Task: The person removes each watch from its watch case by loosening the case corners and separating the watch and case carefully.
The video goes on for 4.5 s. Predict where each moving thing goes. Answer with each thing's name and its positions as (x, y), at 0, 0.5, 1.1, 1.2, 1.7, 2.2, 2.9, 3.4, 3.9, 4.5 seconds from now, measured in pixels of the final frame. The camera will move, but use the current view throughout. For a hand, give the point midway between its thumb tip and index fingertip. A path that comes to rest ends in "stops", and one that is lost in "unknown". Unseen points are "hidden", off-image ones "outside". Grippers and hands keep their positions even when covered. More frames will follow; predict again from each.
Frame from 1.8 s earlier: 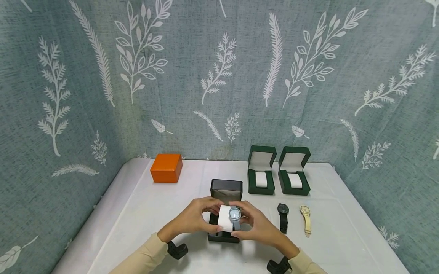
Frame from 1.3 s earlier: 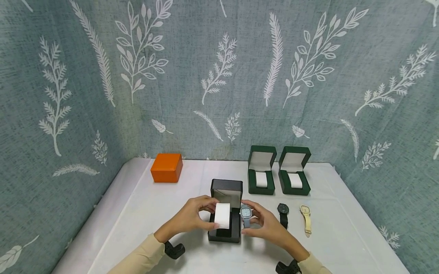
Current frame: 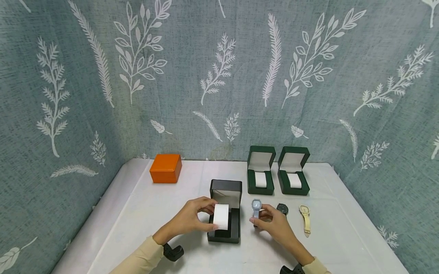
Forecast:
blue-gray wristwatch: (257, 208) (258, 209) (257, 200) (256, 199) (256, 198) (258, 204) (257, 210) (259, 218) stops
right hand: (247, 212) (249, 213) (251, 209) (251, 207) (251, 185) (251, 199) (247, 200) (251, 202) (252, 213) (251, 208)

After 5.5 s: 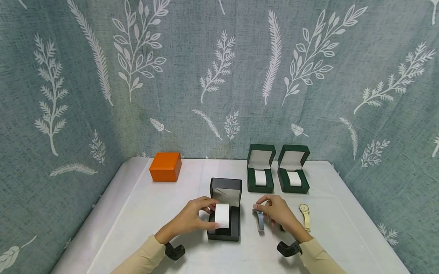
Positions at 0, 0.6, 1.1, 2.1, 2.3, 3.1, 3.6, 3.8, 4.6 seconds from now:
blue-gray wristwatch: (260, 218) (258, 210) (257, 207) (256, 202) stops
black watch case: (225, 209) (225, 209) (225, 209) (225, 209) (225, 209) (225, 209) (225, 208) (225, 206) (223, 171)
white watch cushion: (222, 215) (222, 214) (221, 214) (224, 216) (224, 218) (224, 218) (224, 218) (224, 215) (222, 180)
left hand: (215, 213) (214, 213) (214, 213) (217, 214) (218, 215) (211, 214) (206, 218) (207, 214) (206, 179)
right hand: (249, 204) (251, 199) (243, 203) (230, 220) (230, 220) (232, 219) (230, 222) (229, 217) (225, 182)

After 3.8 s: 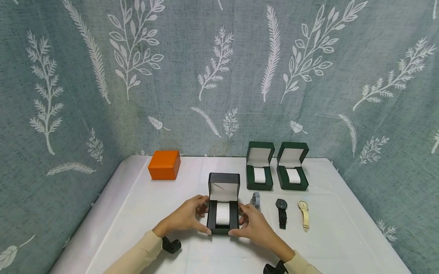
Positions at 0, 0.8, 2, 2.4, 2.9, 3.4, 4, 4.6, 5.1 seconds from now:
black watch case: (224, 204) (221, 169) stops
white watch cushion: (223, 213) (221, 178) stops
left hand: (206, 212) (205, 177) (207, 175) (204, 178) (185, 176) (158, 166) (147, 168) (147, 167) (148, 172)
right hand: (228, 215) (224, 180) (226, 177) (224, 174) (211, 176) (190, 179) (173, 180) (166, 179) (168, 178)

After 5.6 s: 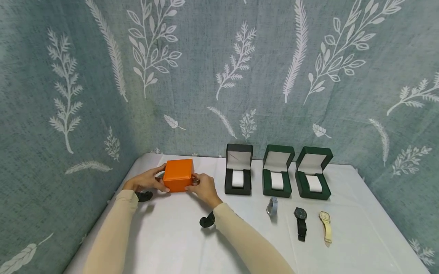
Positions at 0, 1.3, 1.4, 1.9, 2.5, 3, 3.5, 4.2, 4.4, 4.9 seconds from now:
orange watch case: (179, 175) (214, 204) (217, 209) (226, 220) (226, 222) (226, 222) (226, 221) (226, 221) (225, 220) (226, 216)
left hand: (164, 176) (197, 202) (200, 205) (209, 216) (209, 218) (210, 220) (211, 220) (211, 221) (210, 222) (208, 219)
right hand: (184, 180) (221, 212) (224, 216) (233, 229) (233, 221) (231, 217) (231, 213) (231, 202) (231, 199) (233, 193)

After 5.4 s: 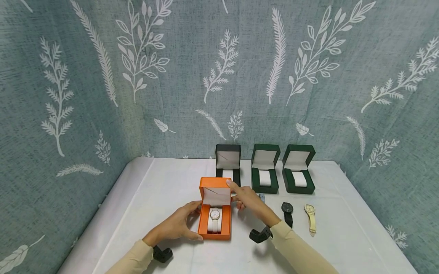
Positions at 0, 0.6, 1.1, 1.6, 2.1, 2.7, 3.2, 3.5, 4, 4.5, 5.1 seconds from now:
left hand: (198, 217) (197, 216) (198, 213) (207, 216) (208, 217) (207, 218) (208, 219) (208, 220) (209, 218) (208, 212) (211, 215)
right hand: (223, 187) (227, 192) (222, 217) (221, 218) (221, 218) (221, 218) (221, 218) (221, 218) (221, 218) (221, 218) (210, 214)

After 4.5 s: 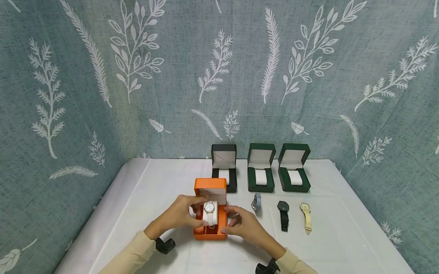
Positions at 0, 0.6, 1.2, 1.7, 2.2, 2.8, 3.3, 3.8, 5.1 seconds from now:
white wristwatch: (209, 210) (213, 212) (214, 210) (214, 213) (215, 214) (217, 212) (217, 213) (219, 213) (232, 213)
right hand: (217, 218) (206, 214) (205, 213) (204, 216) (207, 216) (208, 215) (209, 215) (209, 215) (223, 213)

